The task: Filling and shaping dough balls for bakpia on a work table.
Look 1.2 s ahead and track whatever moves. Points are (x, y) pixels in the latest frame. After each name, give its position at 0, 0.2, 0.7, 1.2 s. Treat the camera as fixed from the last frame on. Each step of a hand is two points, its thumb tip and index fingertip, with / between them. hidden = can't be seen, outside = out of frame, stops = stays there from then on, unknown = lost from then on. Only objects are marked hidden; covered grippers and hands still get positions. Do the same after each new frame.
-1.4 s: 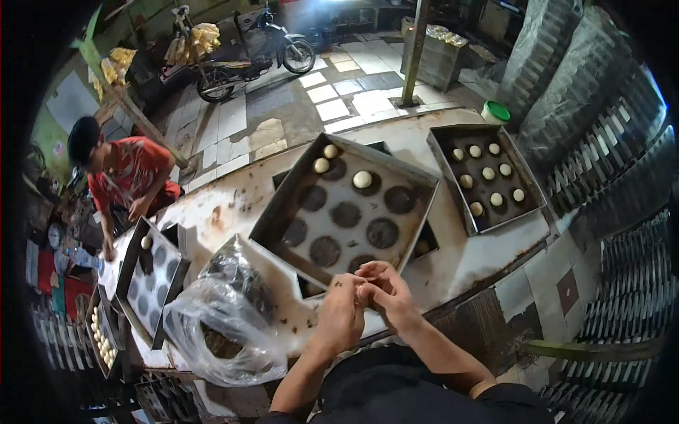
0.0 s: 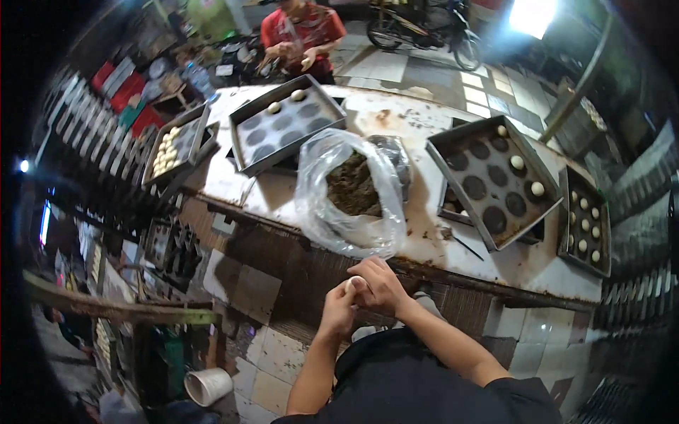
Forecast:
pale dough ball: (356, 283) (305, 300) (309, 275) (338, 222)
left hand: (354, 277)/(364, 282) (297, 291)/(309, 291) (300, 270)/(309, 268) (325, 227)/(344, 223)
right hand: (361, 272)/(361, 267) (346, 215)/(344, 209) (343, 194)/(338, 189) (349, 227)/(346, 221)

